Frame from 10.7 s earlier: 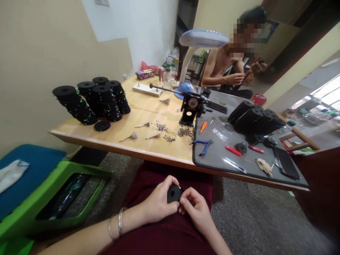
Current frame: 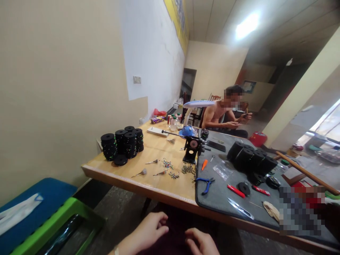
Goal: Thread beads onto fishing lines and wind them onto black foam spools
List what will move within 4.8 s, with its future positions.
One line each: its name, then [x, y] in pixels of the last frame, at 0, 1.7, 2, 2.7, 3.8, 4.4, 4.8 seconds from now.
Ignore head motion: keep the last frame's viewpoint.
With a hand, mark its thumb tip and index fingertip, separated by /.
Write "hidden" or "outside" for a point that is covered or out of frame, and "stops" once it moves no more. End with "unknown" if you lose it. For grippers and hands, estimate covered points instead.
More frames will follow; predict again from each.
black foam spool: [244, 188] [244, 188] [243, 188] [246, 186] [198, 230] [227, 205] [226, 193]
right hand: [187, 239]/[181, 237] [260, 186]/[258, 185] [245, 189]/[248, 192] [248, 187]/[247, 187] [201, 234]/[194, 214] [227, 204]/[226, 200] [230, 191]/[231, 188]

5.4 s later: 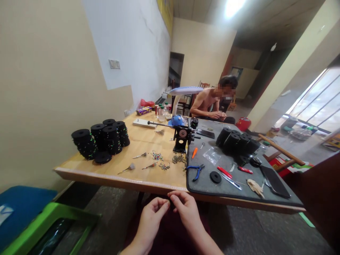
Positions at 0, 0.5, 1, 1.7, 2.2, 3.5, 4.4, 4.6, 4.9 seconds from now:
orange bead threader bundle: [151, 166] [151, 166] [151, 166] [152, 165] [165, 206] [164, 214] [165, 215] [163, 213] [163, 210]
left hand: [170, 203]/[169, 207] [171, 209]/[171, 200] [173, 200]/[171, 205] [148, 166]/[155, 161] [168, 209]/[167, 206] [173, 213]/[169, 217] [175, 214]/[171, 219] [172, 210]/[168, 216] [171, 210]/[169, 215]
right hand: [170, 195]/[168, 196] [173, 194]/[174, 200] [171, 203]/[173, 211] [179, 202]/[181, 209] [178, 205]/[179, 212] [173, 211]/[175, 219] [173, 210]/[176, 217] [173, 211]/[176, 219] [171, 214]/[174, 223]

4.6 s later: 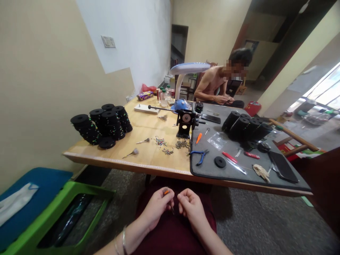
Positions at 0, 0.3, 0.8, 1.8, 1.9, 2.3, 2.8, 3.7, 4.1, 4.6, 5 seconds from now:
orange bead threader bundle: [168, 193] [168, 191] [168, 191] [168, 198] [167, 197] [165, 190] [154, 188] [163, 192] [162, 190] [164, 191] [160, 181]
left hand: [176, 192]/[173, 196] [176, 191]/[173, 195] [176, 192]/[174, 196] [179, 198]/[179, 205] [179, 197]/[179, 201] [174, 189]/[175, 190] [166, 189]/[165, 189] [177, 197]/[176, 191] [176, 191]/[174, 195] [173, 189]/[173, 194] [167, 180]/[167, 183]
right hand: [177, 193]/[180, 199] [175, 195]/[179, 202] [177, 193]/[179, 200] [180, 191]/[182, 197] [180, 192]/[182, 197] [179, 202]/[182, 205] [185, 194]/[187, 199] [181, 195]/[185, 200] [179, 196]/[183, 202] [175, 193]/[174, 181] [172, 188]/[177, 195]

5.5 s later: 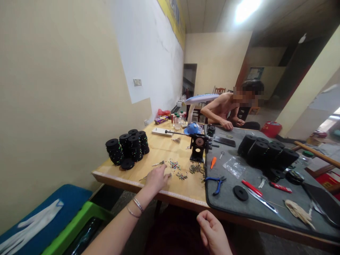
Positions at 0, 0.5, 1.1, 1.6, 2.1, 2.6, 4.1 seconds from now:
orange bead threader bundle: [170, 191] [167, 177] stops
gray bead threader bundle: [160, 164] [170, 186] [189, 231] [189, 229] [188, 228] [188, 229] [183, 225]
right hand: [198, 214]/[199, 222] [199, 215]/[200, 222] [195, 220]/[196, 230] [193, 222]/[195, 231] [193, 221]/[195, 231] [192, 222]/[195, 232] [190, 228]/[192, 239]

